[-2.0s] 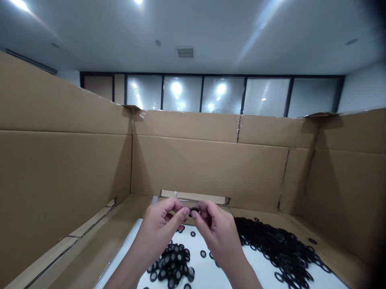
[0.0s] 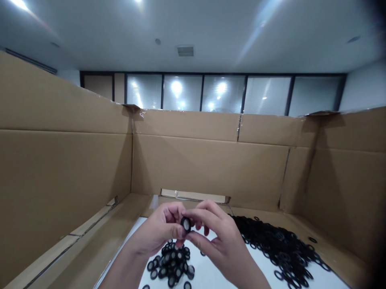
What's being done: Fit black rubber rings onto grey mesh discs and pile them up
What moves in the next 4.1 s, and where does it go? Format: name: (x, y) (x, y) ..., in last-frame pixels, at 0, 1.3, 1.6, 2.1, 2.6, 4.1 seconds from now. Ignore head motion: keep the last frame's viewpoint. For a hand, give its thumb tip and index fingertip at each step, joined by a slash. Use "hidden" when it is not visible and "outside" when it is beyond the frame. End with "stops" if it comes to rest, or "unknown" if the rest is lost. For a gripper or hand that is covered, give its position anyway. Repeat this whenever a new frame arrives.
black rubber ring with grey mesh disc: (186, 224) (194, 214) (195, 213) (190, 212) (190, 219) (187, 216)
left hand: (186, 231)/(183, 225) (188, 215)/(190, 231) (187, 212)/(188, 229) (193, 210)/(189, 214) (195, 215)/(190, 222) (192, 215)/(184, 219)
right hand: (188, 231)/(181, 215) (201, 212)/(198, 232) (201, 210)/(197, 231) (195, 214)/(190, 203) (193, 226)/(187, 214) (187, 227)/(193, 206)

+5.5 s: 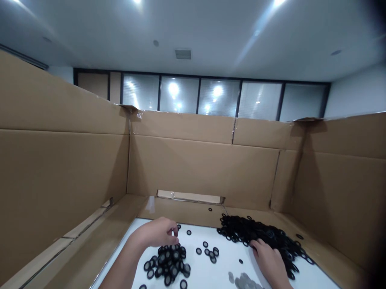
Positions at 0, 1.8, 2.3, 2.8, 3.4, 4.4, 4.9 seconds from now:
black rubber ring: hidden (170, 205) (171, 206) (182, 218) (186, 208) (183, 209) (186, 213)
left hand: (176, 241)/(177, 239) (171, 203)/(166, 212) (172, 205)/(167, 214) (183, 218)/(181, 225) (187, 207)/(187, 212) (183, 208)/(182, 215) (187, 213)/(185, 220)

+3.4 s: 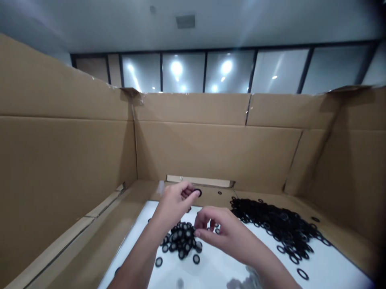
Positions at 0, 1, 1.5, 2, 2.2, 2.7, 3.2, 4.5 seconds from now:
black rubber ring: (197, 193) (195, 194) (198, 198) (201, 196) (197, 191) (205, 194) (205, 193) (201, 196)
left hand: (198, 192)/(198, 196) (194, 194)/(194, 200) (199, 198)/(197, 205) (202, 196)/(198, 200) (199, 190)/(196, 193) (207, 197)/(207, 198) (209, 197)/(210, 198) (207, 197)/(204, 205)
right hand: (198, 236)/(198, 237) (178, 285)/(180, 285) unknown

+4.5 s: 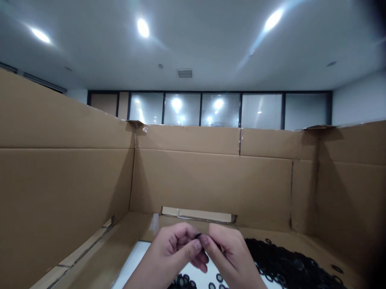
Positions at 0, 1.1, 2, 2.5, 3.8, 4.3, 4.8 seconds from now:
black rubber ring: (200, 238) (196, 238) (195, 240) (194, 243) (204, 237) (196, 246) (188, 249)
grey mesh disc: (200, 238) (196, 238) (195, 240) (194, 243) (204, 237) (196, 246) (188, 249)
left hand: (207, 240)/(203, 250) (202, 237)/(195, 245) (202, 235)/(191, 247) (203, 244)/(194, 251) (208, 234)/(206, 247) (201, 245)/(192, 255) (195, 249)/(187, 259)
right hand: (203, 236)/(212, 260) (200, 235)/(207, 251) (198, 238)/(204, 261) (197, 238)/(207, 259) (209, 228)/(213, 252) (200, 238)/(209, 262) (194, 241)/(207, 261)

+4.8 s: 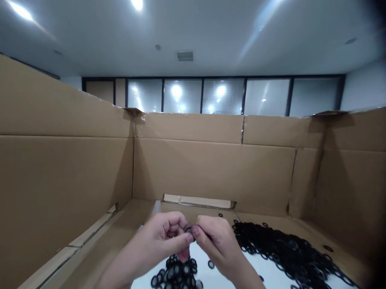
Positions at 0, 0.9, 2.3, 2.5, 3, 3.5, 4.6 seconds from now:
black rubber ring: (189, 233) (198, 229) (196, 231) (192, 231) (200, 221) (193, 235) (194, 239)
grey mesh disc: (189, 233) (198, 229) (196, 231) (192, 231) (200, 221) (193, 235) (194, 239)
left hand: (196, 233)/(188, 242) (205, 230)/(199, 238) (205, 231)/(195, 239) (199, 234)/(190, 238) (205, 217)/(204, 229) (202, 236)/(190, 242) (203, 244)/(186, 245)
right hand: (195, 226)/(208, 243) (201, 220)/(211, 243) (201, 223)/(208, 247) (198, 224)/(206, 246) (207, 214)/(207, 241) (198, 227)/(207, 253) (196, 230)/(208, 256)

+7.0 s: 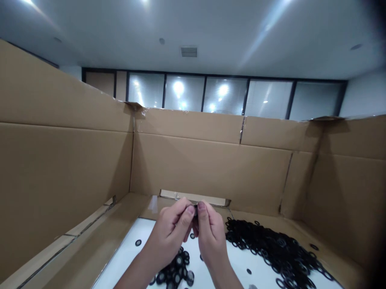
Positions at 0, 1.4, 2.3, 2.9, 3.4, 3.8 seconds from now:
black rubber ring: (195, 210) (189, 216) (190, 213) (190, 213) (185, 214) hidden
left hand: (192, 207)/(191, 225) (195, 215)/(193, 217) (194, 211)/(191, 215) (194, 211)/(191, 216) (186, 215)/(182, 218) (170, 256)/(175, 251)
right hand: (202, 204)/(197, 225) (192, 221)/(186, 209) (191, 217)/(195, 207) (191, 217)/(189, 205) (224, 204)/(226, 194) (251, 249)/(244, 243)

